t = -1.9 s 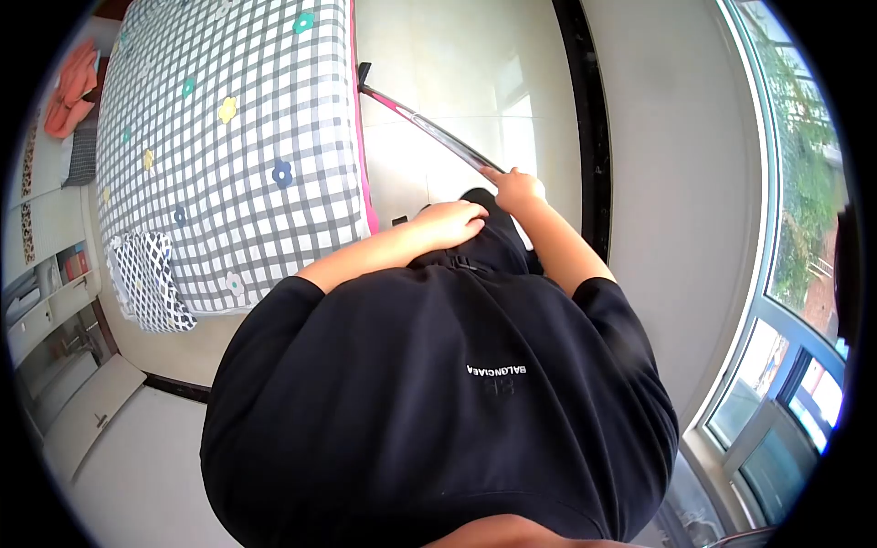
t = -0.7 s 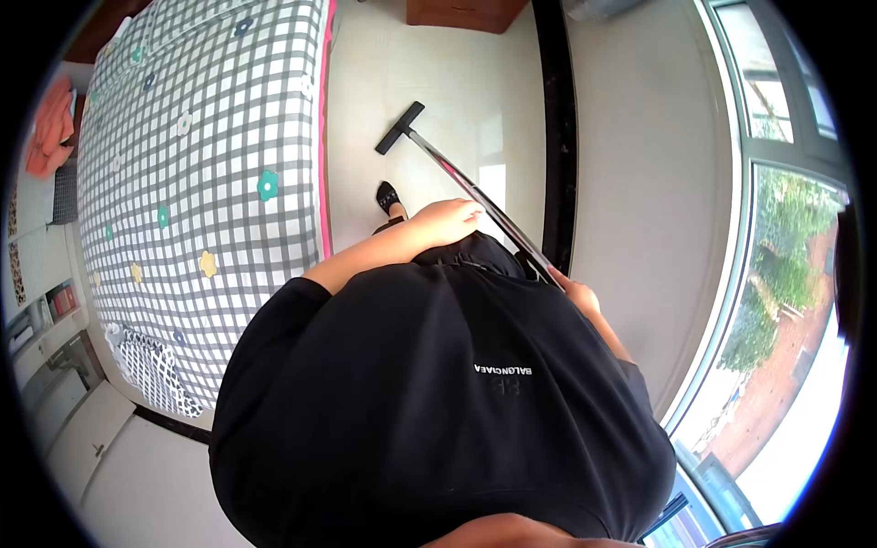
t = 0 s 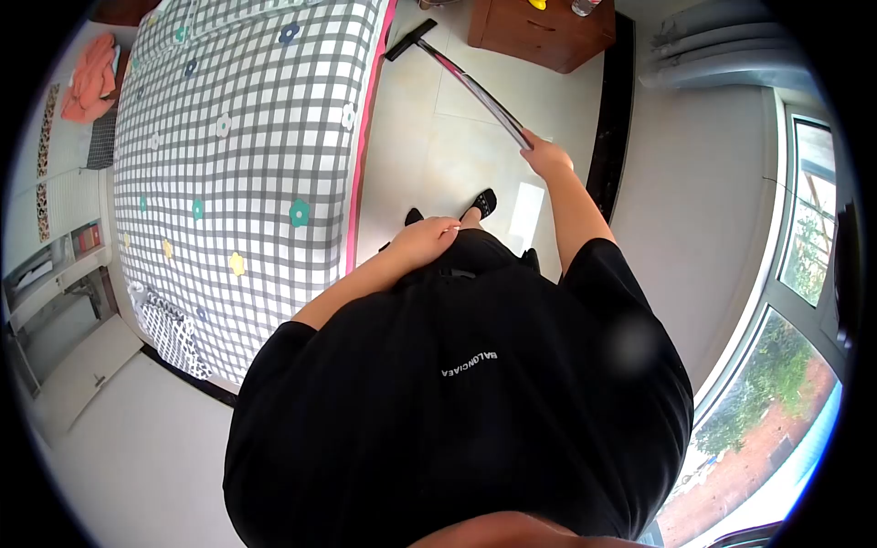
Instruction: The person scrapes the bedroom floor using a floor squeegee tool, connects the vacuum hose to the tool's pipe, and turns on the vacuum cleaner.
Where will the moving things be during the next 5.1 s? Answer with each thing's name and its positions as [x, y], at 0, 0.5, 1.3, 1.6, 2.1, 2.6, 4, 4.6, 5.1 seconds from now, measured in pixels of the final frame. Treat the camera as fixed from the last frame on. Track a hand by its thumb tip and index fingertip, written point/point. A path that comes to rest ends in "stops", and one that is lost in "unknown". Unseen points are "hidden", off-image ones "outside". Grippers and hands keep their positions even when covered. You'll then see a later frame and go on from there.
floor squeegee tool with metal pipe: [473, 86] [531, 188] [623, 177] [593, 240] [489, 339] [459, 345] [406, 444] [399, 479] [353, 477]
left hand: [456, 231]/[458, 225] [525, 210]/[526, 207] [503, 228]/[501, 219] [495, 262]/[495, 252] [458, 363]/[463, 354] [435, 402]/[440, 392] [384, 479]/[390, 473] [362, 497]/[365, 491] [330, 486]/[336, 485]
right hand: [526, 159]/[526, 135] [587, 321]/[594, 300] [613, 256]/[625, 243] [562, 321]/[578, 310] [453, 452]/[471, 438] [497, 399]/[496, 381] [409, 483]/[418, 474] [376, 505]/[386, 502] [324, 492]/[336, 490]

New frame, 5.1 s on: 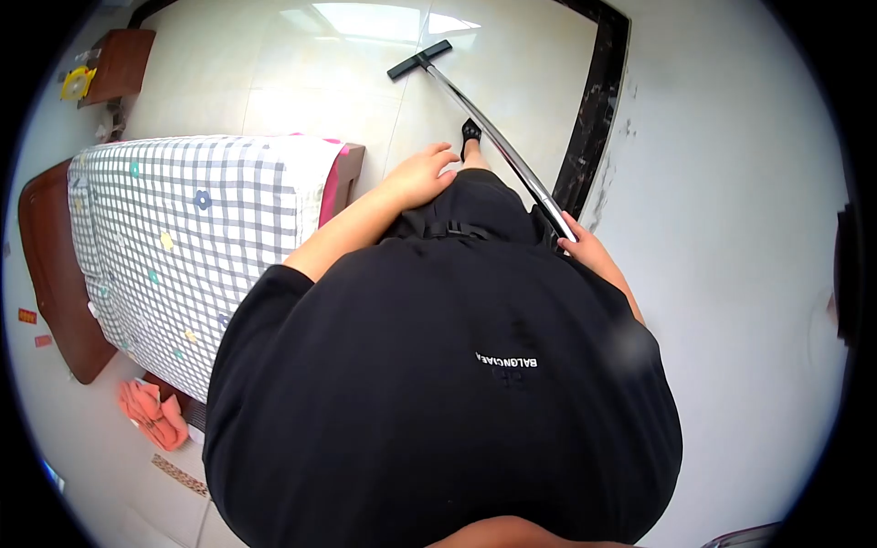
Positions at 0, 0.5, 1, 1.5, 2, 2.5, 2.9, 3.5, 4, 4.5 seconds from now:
floor squeegee tool with metal pipe: [496, 137] [465, 238] [454, 341] [430, 406] [407, 446] [406, 461] [399, 479] [372, 493] [364, 510] [372, 513]
left hand: [450, 173]/[455, 157] [386, 289]/[390, 276] [413, 389]/[419, 379] [399, 442]/[403, 433] [387, 473]/[391, 468] [393, 489]/[396, 485] [377, 498]/[379, 494] [356, 502]/[359, 499] [357, 505]/[362, 506] [372, 513]/[375, 514]
right hand: [561, 241]/[564, 210] [495, 331]/[506, 306] [470, 403]/[481, 386] [438, 452]/[447, 440] [412, 476]/[420, 466] [412, 486]/[419, 479] [402, 500]/[408, 494] [369, 507]/[376, 503] [357, 515]/[359, 512] outside

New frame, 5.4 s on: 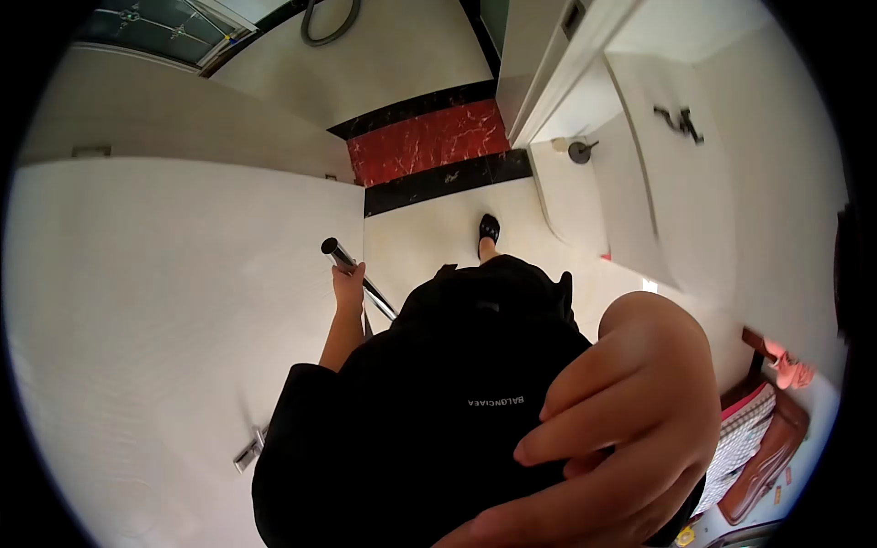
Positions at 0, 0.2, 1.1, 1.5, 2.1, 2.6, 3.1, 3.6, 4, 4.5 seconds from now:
floor squeegee tool with metal pipe: [375, 295] [375, 233] [345, 6] outside outside outside outside outside outside outside
gray vacuum hose: [326, 40] [326, 40] [326, 40] [326, 40] [326, 40] [326, 40] outside outside outside outside
left hand: [362, 259]/[351, 263] [363, 199]/[350, 204] outside outside outside outside outside outside outside outside

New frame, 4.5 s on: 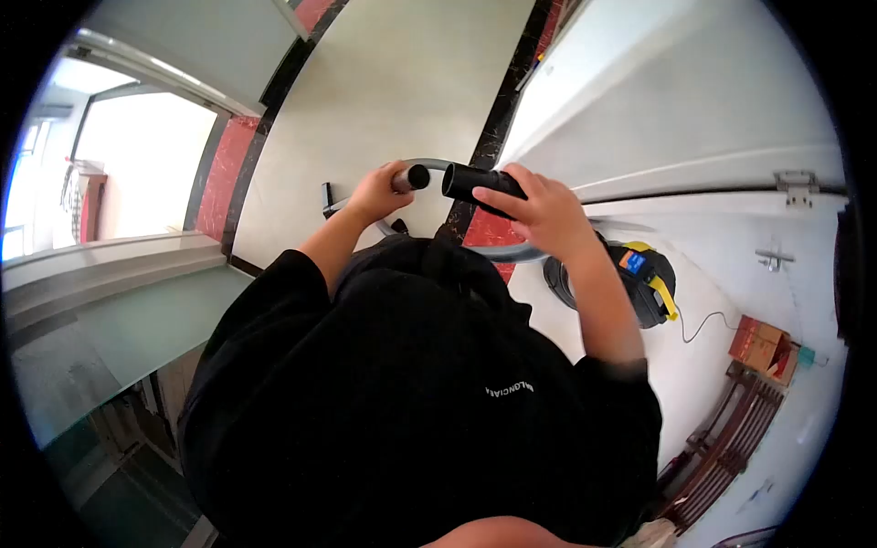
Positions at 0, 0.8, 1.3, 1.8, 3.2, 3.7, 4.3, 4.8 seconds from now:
floor squeegee tool with metal pipe: [345, 203] [319, 169] [336, 164] [325, 169] hidden hidden [630, 285] [619, 286]
gray vacuum hose: [504, 253] [431, 157] [485, 185] [452, 166] [578, 314] [577, 263] [632, 330] [629, 326]
yellow and black vacuum cleaner: [633, 284] [633, 284] [633, 284] [633, 284] [633, 284] [633, 284] [632, 283] [656, 299]
left hand: [411, 197]/[410, 173] [389, 153]/[389, 141] [412, 149]/[411, 134] [410, 171]/[412, 152] [548, 248]/[559, 235] [564, 250]/[575, 240] [625, 300]/[627, 288] [616, 288]/[614, 284]
right hand: [517, 213]/[481, 194] [420, 90]/[379, 95] [442, 113]/[399, 105] [427, 145]/[420, 118] [775, 391]/[797, 373] [738, 348]/[745, 333] [651, 302]/[666, 280] [675, 315]/[689, 299]

